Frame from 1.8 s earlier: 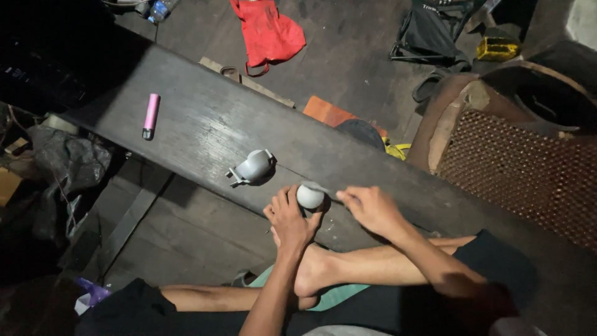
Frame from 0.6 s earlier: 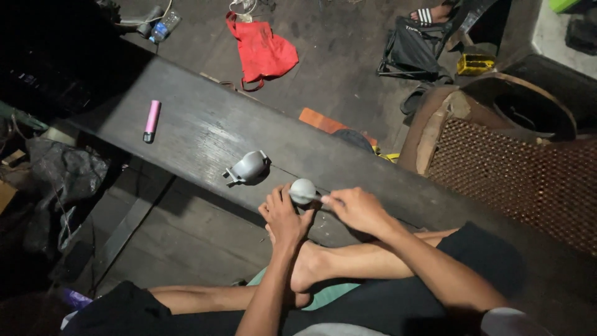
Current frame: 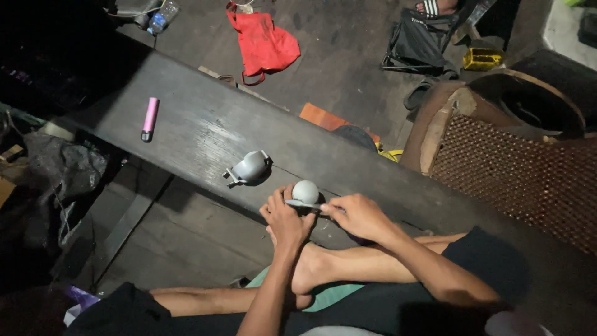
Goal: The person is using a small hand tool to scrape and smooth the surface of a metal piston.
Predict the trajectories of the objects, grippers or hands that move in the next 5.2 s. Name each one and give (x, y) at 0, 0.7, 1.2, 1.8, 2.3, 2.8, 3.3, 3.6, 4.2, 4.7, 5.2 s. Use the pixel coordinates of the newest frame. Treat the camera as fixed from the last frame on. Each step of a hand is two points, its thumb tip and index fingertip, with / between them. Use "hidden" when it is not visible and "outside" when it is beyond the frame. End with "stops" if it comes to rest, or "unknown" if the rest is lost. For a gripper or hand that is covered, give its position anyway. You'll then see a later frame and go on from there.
small metal scraper blade: (309, 206) (323, 188) (316, 201) (320, 197) (319, 196) (319, 200) (323, 193) (322, 196) (316, 200) (320, 193) (317, 199)
right hand: (330, 205)/(332, 214) (338, 195)/(340, 205) (335, 205)/(336, 215) (337, 201)/(339, 212) (338, 201)/(340, 213) (338, 203)/(339, 214) (341, 198)/(344, 211) (339, 200)/(341, 211) (335, 203)/(338, 216) (339, 197)/(341, 210) (336, 202)/(338, 215)

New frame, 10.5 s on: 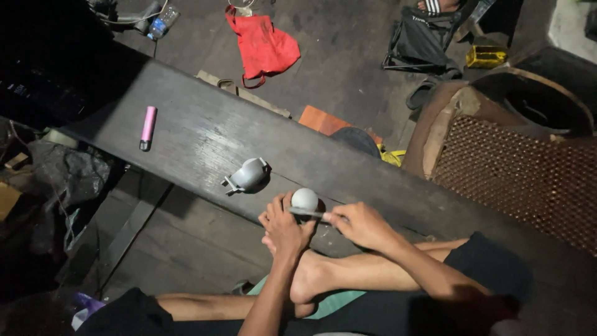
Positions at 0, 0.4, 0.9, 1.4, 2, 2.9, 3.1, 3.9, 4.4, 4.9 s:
small metal scraper blade: (312, 214) (322, 196) (318, 203) (314, 210) (317, 208) (322, 198) (318, 203) (318, 208) (317, 203) (314, 209)

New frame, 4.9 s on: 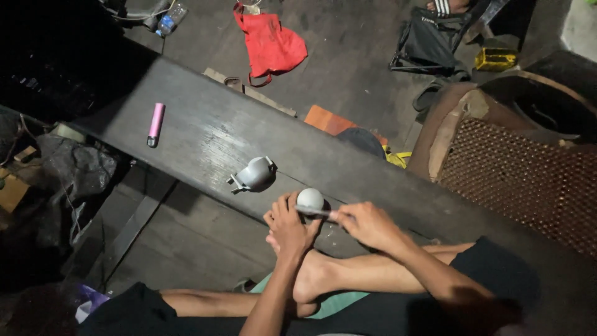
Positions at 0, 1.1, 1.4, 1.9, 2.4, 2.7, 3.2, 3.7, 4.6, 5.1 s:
small metal scraper blade: (319, 212) (319, 214) (325, 205) (322, 211) (319, 217) (319, 215) (320, 213) (324, 212) (329, 205) (337, 193)
right hand: (339, 215)/(343, 226) (338, 217)/(341, 227) (340, 211)/(343, 222) (339, 213)/(343, 225) (338, 216)/(342, 225) (340, 216)/(341, 225) (341, 214)/(343, 223) (341, 212)/(345, 223) (351, 206)/(352, 217) (355, 195)/(358, 209)

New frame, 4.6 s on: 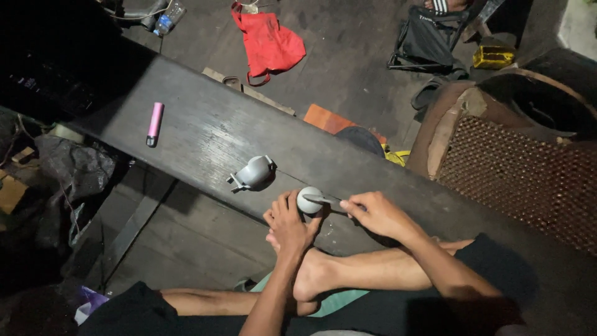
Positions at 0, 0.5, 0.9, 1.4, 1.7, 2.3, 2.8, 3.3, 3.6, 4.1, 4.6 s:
small metal scraper blade: (329, 201) (338, 189) (337, 189) (337, 187) (337, 188) (336, 189) (337, 188) (338, 187) (338, 186) (338, 187) (329, 189)
right hand: (352, 202)/(353, 213) (355, 191)/(358, 205) (354, 191)/(359, 207) (354, 192)/(358, 207) (356, 191)/(359, 207) (353, 191)/(358, 208) (354, 193)/(358, 209) (354, 192)/(360, 208) (356, 191)/(360, 206) (355, 191)/(361, 208) (345, 191)/(351, 210)

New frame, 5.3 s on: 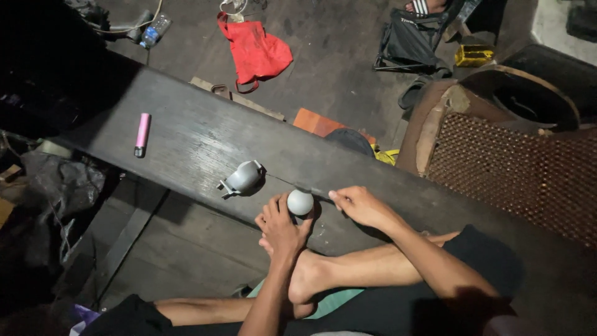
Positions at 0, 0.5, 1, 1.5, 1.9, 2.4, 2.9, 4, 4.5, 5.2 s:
left hand: (315, 213)/(290, 195) (315, 214)/(291, 195) (315, 214)/(290, 193) (315, 213)/(291, 193) (315, 211)/(291, 193) (315, 212)/(291, 193) (315, 212)/(292, 194) (316, 211)/(291, 194) (314, 213)/(286, 191) (309, 272)/(278, 237)
right hand: (336, 196)/(343, 211) (335, 192)/(342, 205) (335, 183)/(343, 199) (333, 188)/(343, 204) (339, 186)/(348, 203) (339, 186)/(349, 203) (339, 188)/(350, 206) (339, 192)/(351, 209) (340, 189)/(352, 207) (335, 197)/(349, 212)

